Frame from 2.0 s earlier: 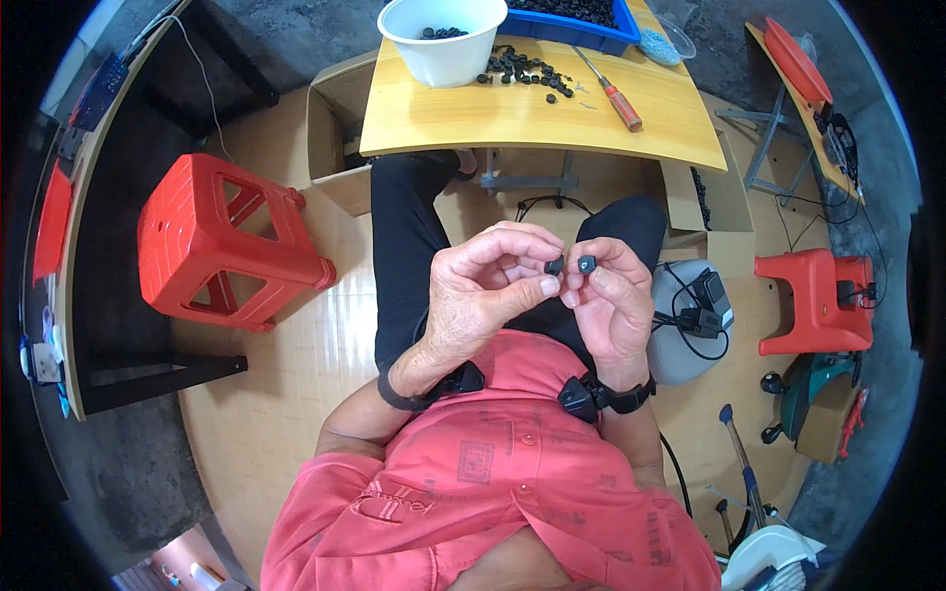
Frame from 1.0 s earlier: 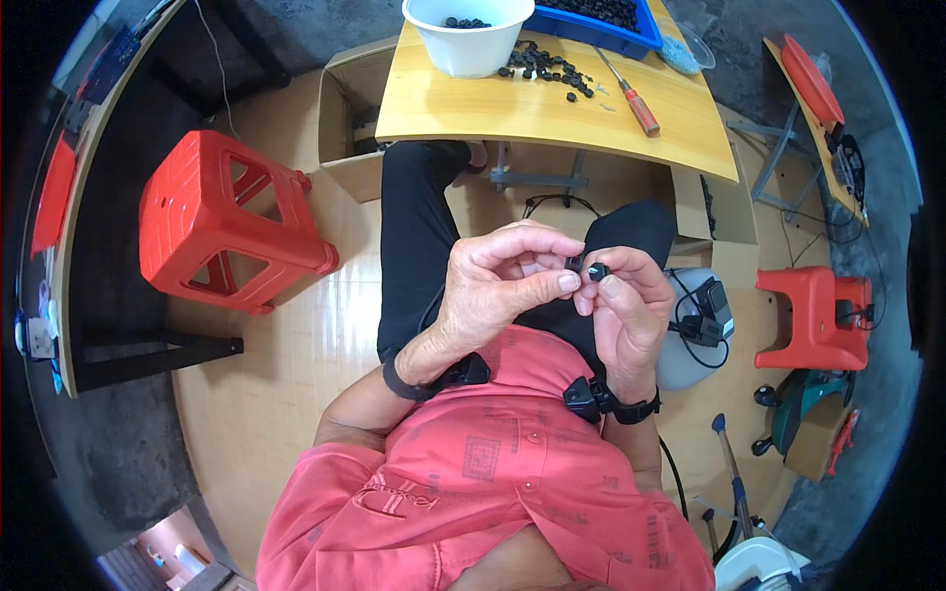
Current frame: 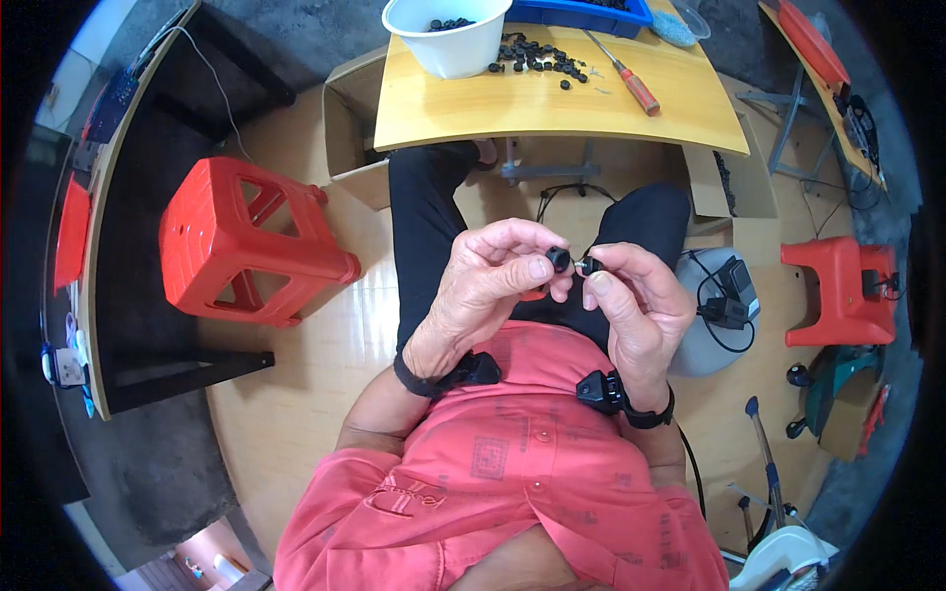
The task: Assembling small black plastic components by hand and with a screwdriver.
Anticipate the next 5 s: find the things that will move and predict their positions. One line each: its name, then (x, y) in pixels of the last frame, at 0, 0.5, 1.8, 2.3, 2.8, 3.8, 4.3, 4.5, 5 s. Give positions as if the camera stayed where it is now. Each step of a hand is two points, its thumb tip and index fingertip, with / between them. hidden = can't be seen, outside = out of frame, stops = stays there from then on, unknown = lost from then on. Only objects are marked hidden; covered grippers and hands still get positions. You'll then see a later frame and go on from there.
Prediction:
round black plastic cap: (557, 259) (551, 258) (554, 253) (548, 211) (545, 207) (553, 213) stops
small black plastic insert with metal spring: (587, 266) (581, 267) (585, 261) (561, 205) (552, 198) (561, 210) (562, 214) (562, 216) (573, 218)
left hand: (539, 265)/(557, 242) (527, 261)/(551, 235) (535, 257)/(556, 230) (527, 211)/(551, 197) (521, 208)/(547, 191) (531, 214)/(554, 198) (537, 219)/(555, 201) stops
right hand: (596, 280)/(601, 253) (584, 283)/(591, 258) (588, 276)/(596, 252) (567, 217)/(573, 190) (557, 211)/(565, 184) (571, 229)/(578, 202) (575, 230)/(580, 206) (571, 229)/(578, 202) (581, 227)/(586, 206)

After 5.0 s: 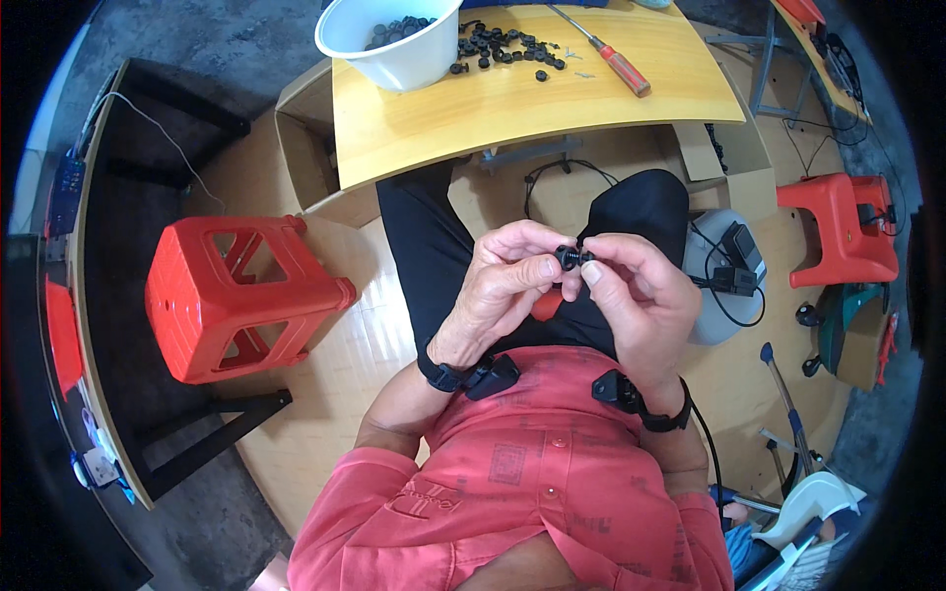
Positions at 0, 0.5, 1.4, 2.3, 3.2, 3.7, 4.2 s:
round black plastic cap: (566, 257) (575, 258) (576, 264) (578, 273) stops
small black plastic insert with metal spring: (584, 259) (595, 253) (617, 266) (619, 289) (617, 287) stops
left hand: (546, 266)/(564, 244) (576, 274)/(573, 239) (570, 280)/(573, 241) (551, 268)/(586, 258) (555, 277)/(584, 251) stops
right hand: (593, 268)/(597, 243) (613, 259)/(600, 237) (633, 274)/(624, 249) (621, 304)/(631, 279) (618, 303)/(628, 276) (617, 294)/(627, 273) (616, 292)/(627, 273)

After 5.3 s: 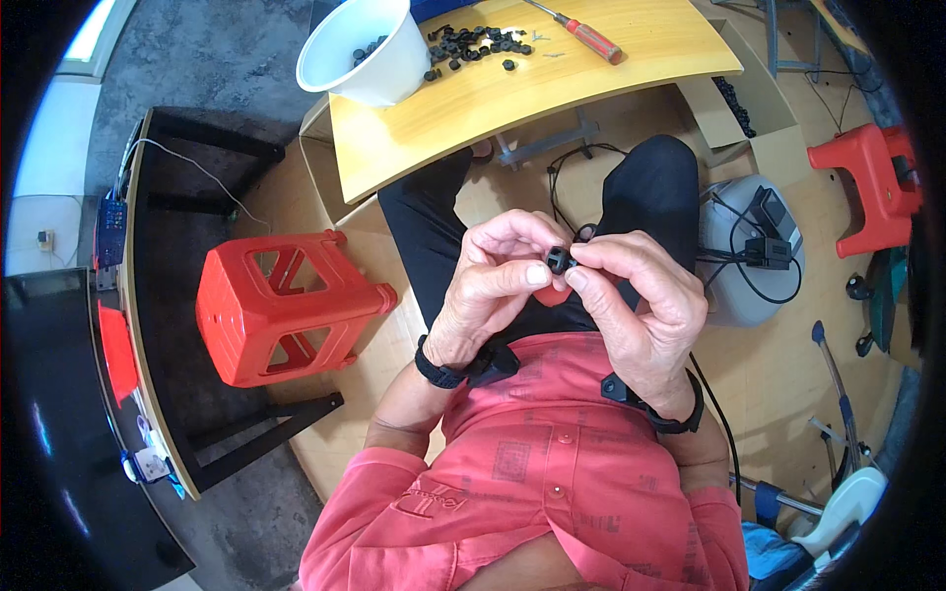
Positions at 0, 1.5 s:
left hand: (534, 275)/(548, 243) (551, 288)/(549, 242)

